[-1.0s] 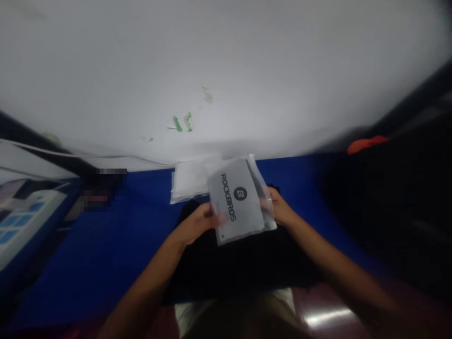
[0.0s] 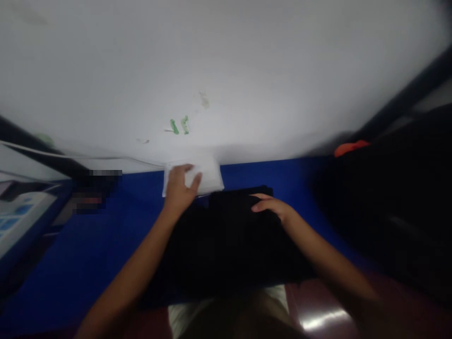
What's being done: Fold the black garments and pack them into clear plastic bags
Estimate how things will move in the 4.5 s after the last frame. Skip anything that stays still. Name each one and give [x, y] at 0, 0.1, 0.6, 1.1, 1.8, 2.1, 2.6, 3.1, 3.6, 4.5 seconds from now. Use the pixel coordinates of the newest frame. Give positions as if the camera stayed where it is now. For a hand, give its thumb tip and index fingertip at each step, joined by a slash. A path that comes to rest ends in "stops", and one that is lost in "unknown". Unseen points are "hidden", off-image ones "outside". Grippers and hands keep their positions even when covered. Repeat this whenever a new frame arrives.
black garment: [240, 224] [240, 224] [244, 225] [239, 231] [245, 227] [246, 227] [243, 228] [246, 231] [244, 230] [243, 230]
left hand: [198, 175]/[192, 168] [225, 196]/[224, 190] [246, 219]/[238, 203] [195, 224]/[198, 204] [217, 232]/[226, 230] [211, 201]/[216, 199] [215, 222]/[208, 215] [202, 278]/[200, 265] [213, 252]/[214, 217] [235, 234]/[232, 204]
right hand: [253, 209]/[244, 203] [250, 210]/[242, 203] [266, 218]/[263, 206] [278, 222]/[276, 205] [272, 234]/[260, 217] [275, 205]/[271, 204] [260, 214]/[257, 204] [283, 249]/[280, 243] [265, 245]/[279, 254] [244, 231]/[241, 204]

